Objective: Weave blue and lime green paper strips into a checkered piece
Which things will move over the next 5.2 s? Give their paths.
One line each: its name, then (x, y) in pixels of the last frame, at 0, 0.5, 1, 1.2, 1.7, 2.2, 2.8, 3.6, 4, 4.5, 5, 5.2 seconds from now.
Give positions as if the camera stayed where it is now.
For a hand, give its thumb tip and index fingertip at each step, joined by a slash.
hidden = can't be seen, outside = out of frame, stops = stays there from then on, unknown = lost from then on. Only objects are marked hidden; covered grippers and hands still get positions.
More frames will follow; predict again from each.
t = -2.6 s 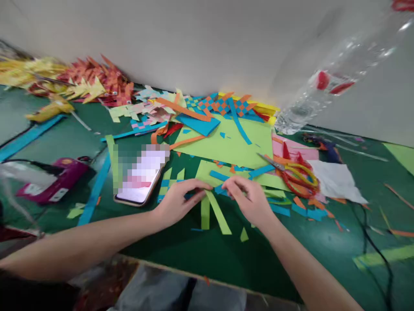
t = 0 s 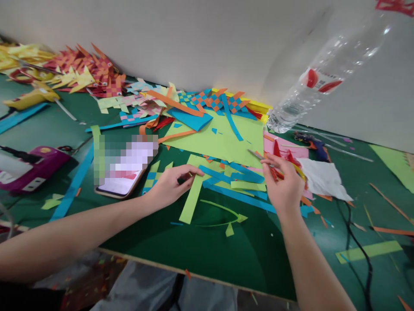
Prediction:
folded lime green paper strip: (191, 199) (190, 199) (188, 198) (186, 194) (178, 205) (179, 211) (172, 219) stops
folded blue paper strip: hidden (253, 175) (250, 160) (239, 165) (210, 202) stops
folded blue paper strip: hidden hidden hidden hidden hidden hidden hidden (235, 185) (221, 182) (229, 185) (230, 179) (226, 181)
left hand: (193, 177)/(202, 175) (193, 175)/(201, 174) (191, 174)/(199, 173) (190, 170)/(198, 171) (189, 167)/(194, 173) (201, 181)/(207, 172) (198, 177)/(202, 176) (199, 176)/(200, 179) (194, 170)/(197, 171) (200, 189)/(211, 191) (205, 195)/(215, 191) (205, 201)/(214, 191)
right hand: (268, 165)/(267, 155) (251, 175)/(250, 170) (261, 168)/(257, 165) (245, 177)/(242, 171) (243, 189)/(242, 175) (255, 170)/(258, 165) (254, 168)/(260, 167) (259, 170)/(277, 148) (235, 189)/(232, 184) (243, 181)/(239, 177) (237, 182)/(236, 189) (233, 184)/(234, 195)

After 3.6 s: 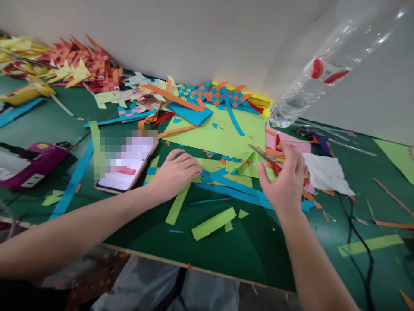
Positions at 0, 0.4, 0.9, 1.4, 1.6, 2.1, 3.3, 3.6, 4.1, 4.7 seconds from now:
folded blue paper strip: (237, 180) (222, 177) (231, 180) (231, 174) (227, 176) (218, 173) (219, 180) (219, 180) (215, 177) (201, 157)
left hand: (199, 171)/(200, 174) (195, 165)/(197, 166) (201, 184)/(212, 186) (206, 191)/(217, 186) (206, 197)/(215, 187) (200, 177)/(207, 178) (204, 178)/(201, 175) (204, 176)/(197, 175) (201, 172)/(196, 173) (192, 161)/(190, 153)
right hand: (261, 164)/(280, 142) (236, 184)/(233, 179) (245, 175)/(240, 172) (239, 176)/(237, 184) (234, 179)/(235, 190) (223, 191)/(238, 169) (224, 185)/(219, 187) (222, 188)/(221, 179) (228, 183)/(225, 181) (251, 170)/(245, 168)

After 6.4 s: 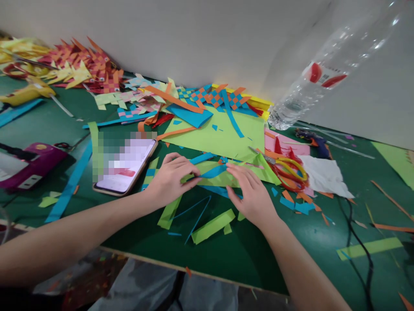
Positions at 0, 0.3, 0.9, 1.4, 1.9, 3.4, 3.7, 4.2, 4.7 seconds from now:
folded lime green paper strip: (169, 212) (169, 212) (169, 212) (169, 212) (169, 212) (169, 212) (169, 212) (174, 200) (192, 194)
folded blue paper strip: (213, 172) (180, 153) (214, 188) (215, 187) (216, 188) (220, 170) (240, 160) (261, 154) (256, 152)
left hand: (200, 177)/(197, 177) (186, 166)/(184, 167) (205, 193)/(209, 192) (206, 195)/(205, 181) (205, 193)/(203, 192) (189, 168)/(198, 154) (196, 185)/(192, 168) (195, 185)/(194, 177) (197, 178)/(200, 172)
right hand: (230, 186)/(225, 170) (229, 187)/(227, 169) (219, 202)/(213, 187) (228, 191)/(224, 187) (226, 190)/(236, 190) (242, 179)/(239, 174) (252, 169)/(251, 165) (280, 165)/(278, 164) (266, 162)/(267, 160)

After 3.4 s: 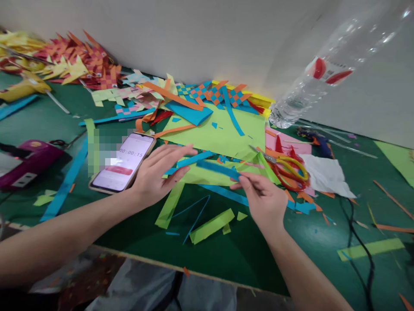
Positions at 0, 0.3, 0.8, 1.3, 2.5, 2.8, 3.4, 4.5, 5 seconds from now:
folded lime green paper strip: (169, 206) (169, 206) (171, 200) (190, 194) (226, 196) (226, 190) (220, 206) (221, 194) (224, 197)
folded blue paper strip: (219, 169) (239, 158) (261, 152) (256, 150) (250, 168) (248, 172) (239, 183) (242, 180) (244, 179)
left hand: (187, 167)/(196, 153) (194, 184)/(191, 167) (194, 184)/(192, 176) (195, 177)/(198, 170) (197, 185)/(205, 183) (199, 187)/(206, 186) (198, 187)/(205, 190) stops
right hand: (241, 179)/(239, 173) (252, 168)/(251, 164) (281, 164)/(279, 163) (266, 161)/(268, 159) (263, 166)/(270, 162) (266, 166)/(267, 163) (254, 176)/(258, 171) (247, 177)/(258, 165) (255, 168)/(257, 163)

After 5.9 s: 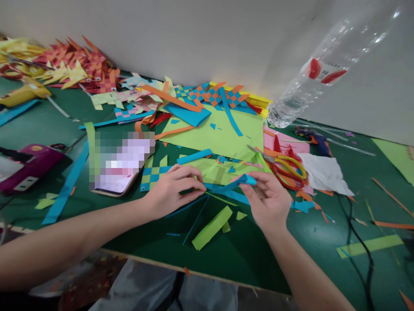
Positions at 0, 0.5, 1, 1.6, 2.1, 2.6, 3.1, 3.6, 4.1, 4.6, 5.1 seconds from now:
folded lime green paper strip: (221, 198) (217, 193) (218, 192) (232, 183) (243, 178) (240, 159) (238, 159) (233, 158) (234, 161) (238, 175) (243, 173)
folded blue paper strip: (235, 183) (228, 188) (224, 194) (223, 190) (221, 190) (222, 178) (225, 176) (218, 180) (220, 187) (208, 191) (215, 186)
blue and lime checkered woven piece: (153, 175) (153, 175) (153, 175) (153, 175) (153, 175) (153, 175) (153, 175) (153, 175) (153, 175) (153, 175) (163, 179)
left hand: (201, 189)/(204, 191) (199, 187)/(203, 190) (202, 189)/(204, 191) (196, 183)/(199, 183) (209, 188)/(206, 173) (214, 170)/(211, 167) (209, 173)/(205, 168) (213, 179)/(212, 181) (214, 180)/(212, 182) (213, 176)/(211, 178) (180, 147)/(180, 137)
right hand: (241, 185)/(245, 175) (231, 194)/(234, 182) (222, 198)/(221, 189) (227, 193)/(232, 182) (226, 187)/(232, 178) (225, 168)/(227, 161) (224, 174)/(228, 172) (220, 179)/(223, 176) (216, 183)/(221, 179) (224, 174)/(223, 177) (229, 169)/(228, 175)

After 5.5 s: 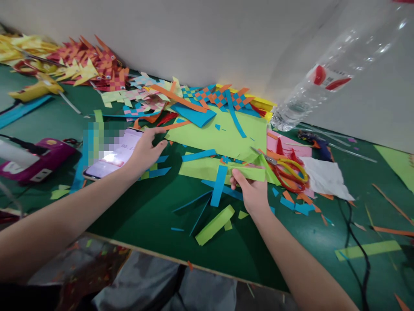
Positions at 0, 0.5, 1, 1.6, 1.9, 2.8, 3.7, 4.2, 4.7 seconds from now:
smartphone: (115, 155) (105, 148) stops
folded lime green paper strip: (247, 174) (247, 169) (227, 171) (218, 172) (219, 172) (220, 172) (219, 173) (219, 186) (221, 187)
folded blue paper strip: (219, 186) (216, 180) (200, 184) (195, 187) (193, 190) (195, 188) (192, 189) (192, 198) (191, 197)
blue and lime checkered woven piece: (153, 169) (139, 160) stops
left hand: (166, 141)/(166, 132) (199, 158)/(205, 156) (207, 167)/(210, 163) (203, 170)/(204, 166) (204, 169)/(208, 166) (205, 168)/(208, 166) (203, 168)/(203, 166) (209, 181)/(208, 176) (208, 176)/(210, 176)
right hand: (234, 169)/(233, 175) (233, 164)/(233, 170) (228, 164)/(224, 166) (221, 173)/(221, 171) (221, 174)/(221, 173) (223, 173)/(222, 171) (222, 174)/(222, 174) (212, 185)/(210, 177) (212, 188)/(212, 178)

